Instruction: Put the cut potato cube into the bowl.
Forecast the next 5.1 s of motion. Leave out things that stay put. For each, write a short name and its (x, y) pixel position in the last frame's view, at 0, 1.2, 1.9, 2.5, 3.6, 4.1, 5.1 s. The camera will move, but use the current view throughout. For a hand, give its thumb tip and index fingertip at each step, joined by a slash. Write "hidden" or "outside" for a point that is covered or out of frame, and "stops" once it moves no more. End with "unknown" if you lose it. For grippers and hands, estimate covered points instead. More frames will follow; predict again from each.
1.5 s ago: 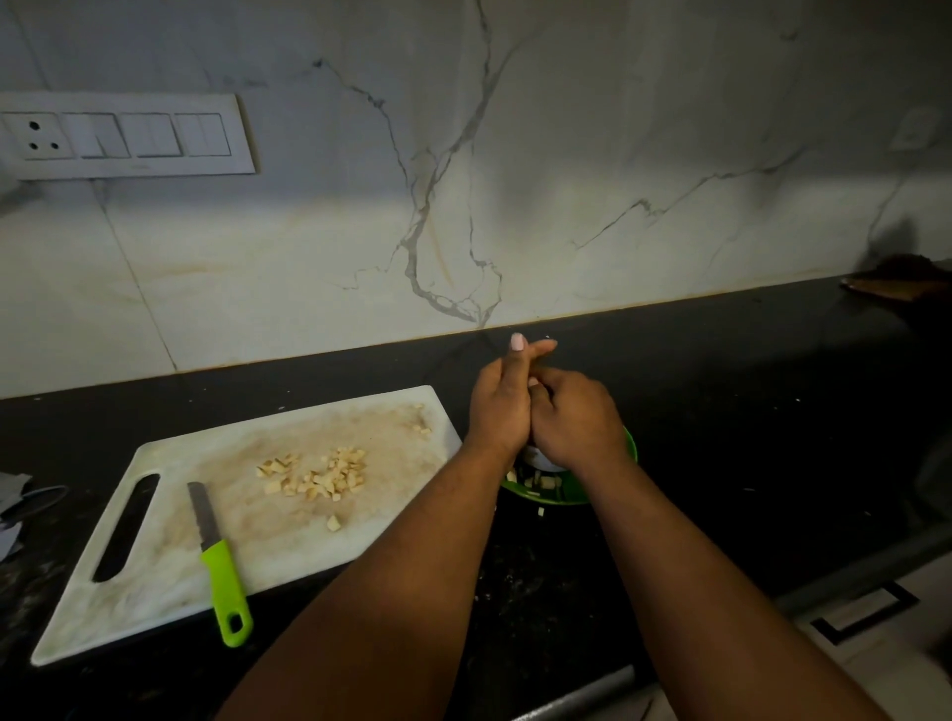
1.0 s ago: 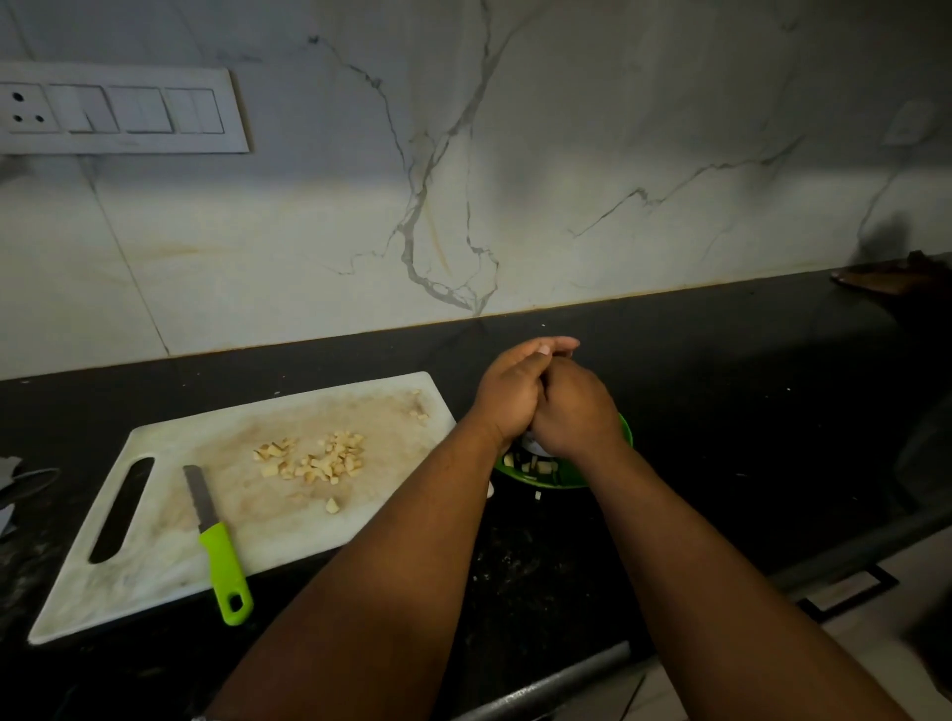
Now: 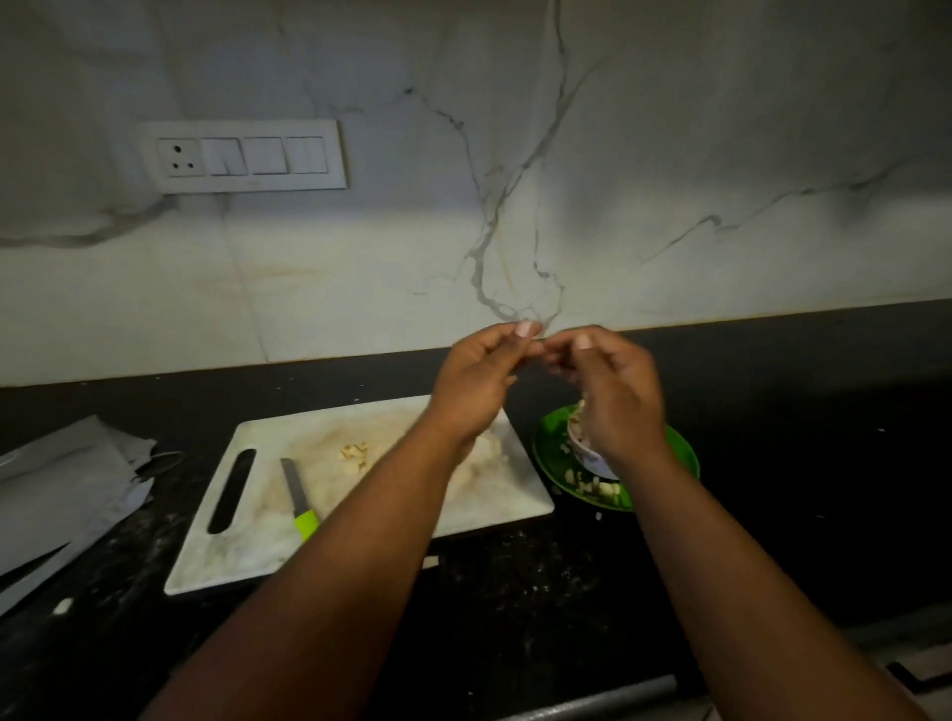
handful of diced potato cubes: (354, 453) (354, 453) (335, 466) (328, 462) (376, 465) (355, 455) (334, 458)
left hand: (524, 322)/(544, 331) (359, 378)/(375, 409) (359, 371)/(393, 385) (318, 361)/(371, 373) (340, 361)/(391, 378) (315, 361)/(375, 374) (285, 366)/(351, 374)
right hand: (577, 336)/(545, 342) (401, 418)/(418, 398) (333, 497)/(387, 419) (392, 480)/(369, 491) (409, 482)/(430, 437) (354, 466)/(366, 459) (349, 472)/(359, 475)

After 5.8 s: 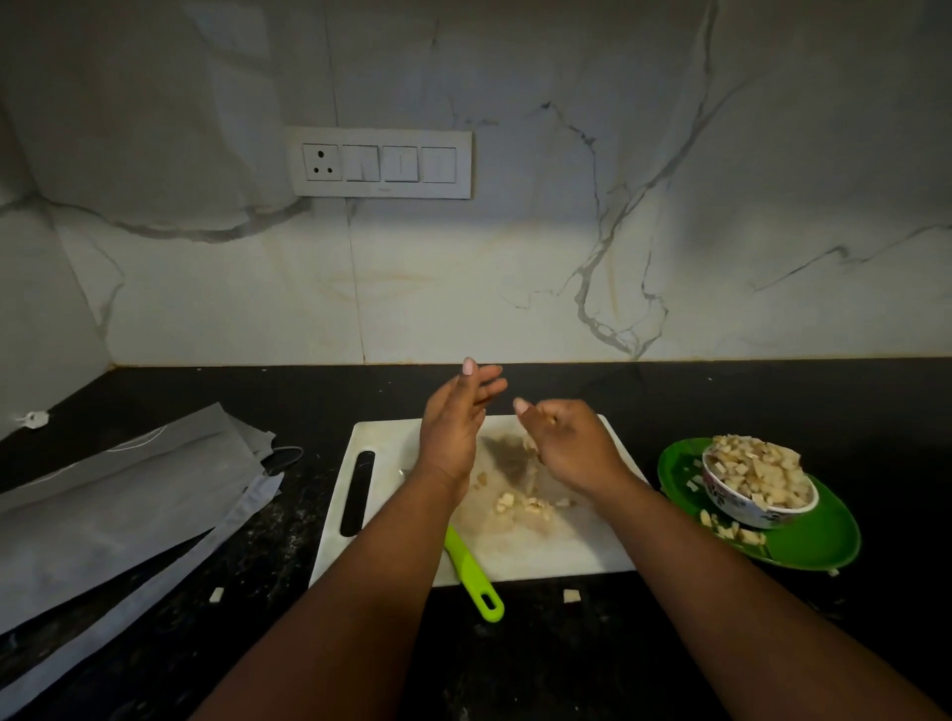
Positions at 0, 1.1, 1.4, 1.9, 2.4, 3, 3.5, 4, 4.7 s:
handful of diced potato cubes: (538, 443) (751, 451) (760, 457) (756, 464) (753, 459) (753, 459) (753, 459) hidden hidden
left hand: (472, 361)/(503, 371) (735, 388)/(757, 416) (755, 381)/(735, 371) (744, 388)/(724, 361) (725, 375)/(714, 357) (746, 386)/(700, 354) (752, 387)/(716, 365) (676, 345)/(701, 328) (469, 357)/(502, 376)
right hand: (519, 399)/(538, 442) (725, 410)/(721, 427) (724, 420)/(713, 429) (753, 402)/(739, 430) (822, 390)/(776, 405) (816, 398)/(774, 415) (810, 398)/(771, 415) (834, 380)/(783, 395) (534, 511)/(516, 530)

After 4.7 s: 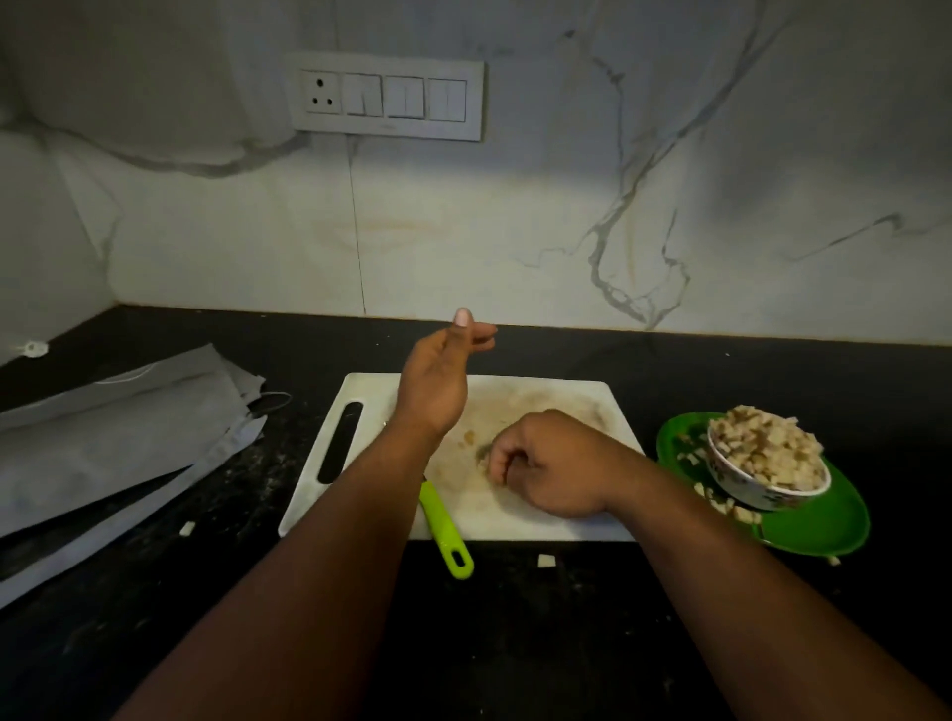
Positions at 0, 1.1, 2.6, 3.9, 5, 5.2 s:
small bunch of potato cubes: (492, 459) (527, 462) (526, 464) (772, 400) hidden hidden
left hand: (460, 307)/(497, 331) (449, 314)/(502, 353) (476, 328)/(517, 364) (748, 360)/(736, 357) (468, 323)/(507, 347) (489, 345)/(528, 364)
right hand: (518, 474)/(497, 491) (529, 441)/(520, 437) (505, 486)/(522, 440) (746, 378)/(765, 393) (544, 464)/(516, 468) (495, 463)/(503, 447)

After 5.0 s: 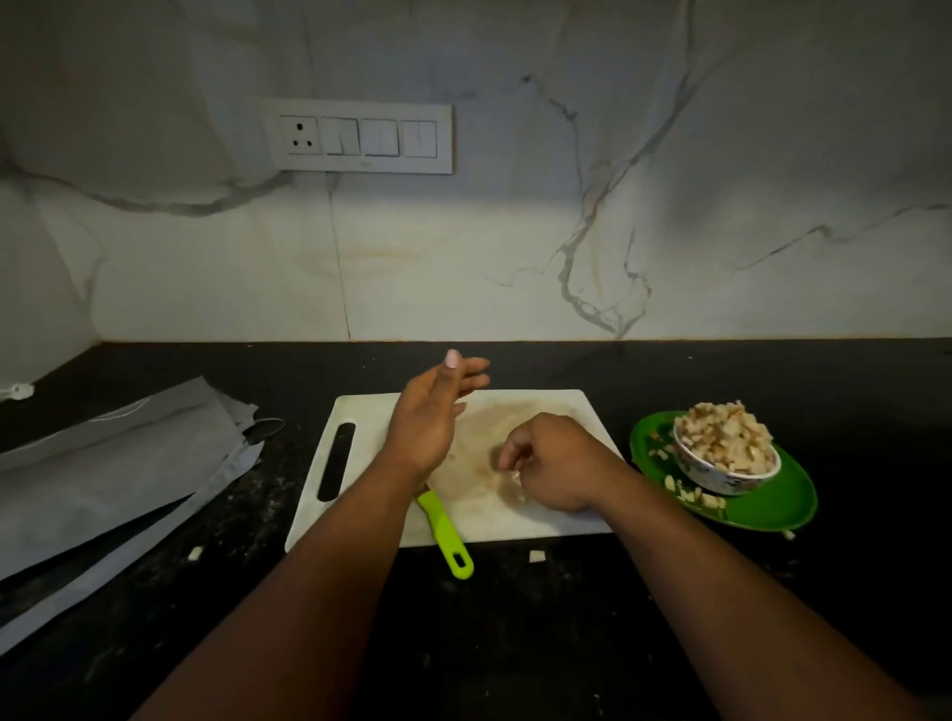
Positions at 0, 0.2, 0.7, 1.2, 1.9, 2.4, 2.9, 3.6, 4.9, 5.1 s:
pinch of potato bits: (515, 479) (505, 471) (524, 482) (496, 479) (583, 452) (732, 402) hidden hidden hidden hidden
left hand: (451, 343)/(488, 362) (471, 361)/(508, 376) (489, 367)/(518, 387) (493, 370)/(519, 389) (562, 358)/(588, 379) (615, 402)/(618, 409) (498, 407)/(520, 405) (464, 385)/(498, 408) (292, 363)/(378, 364) (394, 361)/(416, 350)
right hand: (528, 467)/(503, 474) (483, 470)/(490, 455) (511, 493)/(514, 465) (488, 479)/(497, 484) (576, 445)/(571, 443) (733, 380)/(718, 380) (533, 557)/(523, 540) (530, 559)/(526, 549) (495, 448)/(475, 457) (449, 430)/(444, 433)

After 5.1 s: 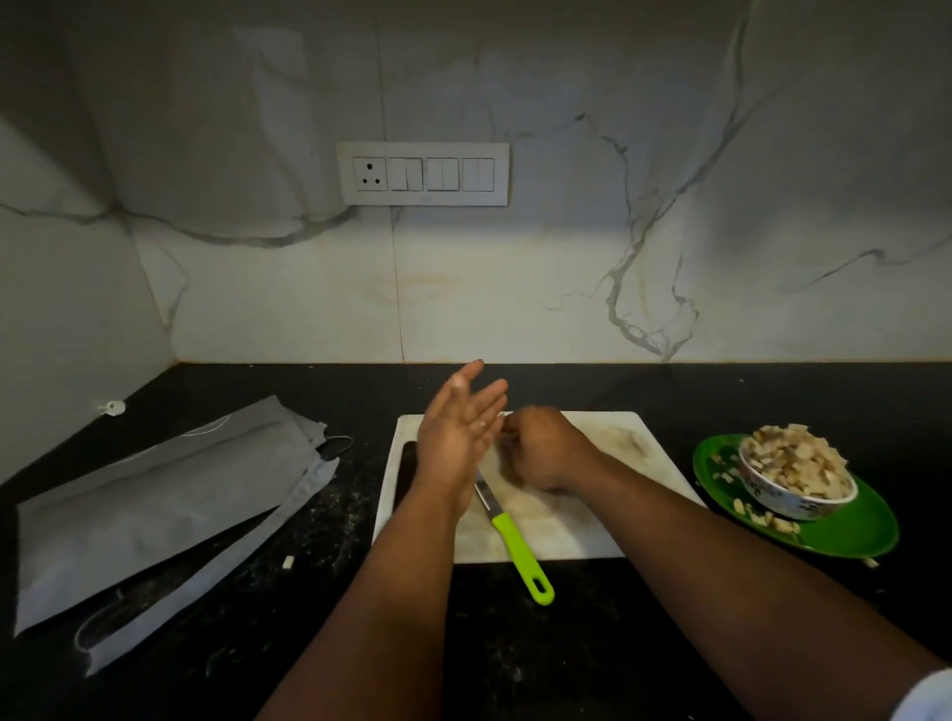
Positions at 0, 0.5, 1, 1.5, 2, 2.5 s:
left hand: (466, 382)/(485, 372) (515, 415)/(484, 366) (475, 388)/(475, 382) (468, 383)/(472, 381) (472, 386)/(475, 384) (491, 391)/(493, 387)
right hand: (513, 449)/(507, 453) (559, 441)/(531, 434) (549, 451)/(523, 451) (528, 466)/(491, 469) (496, 480)/(496, 477) (501, 481)/(499, 475)

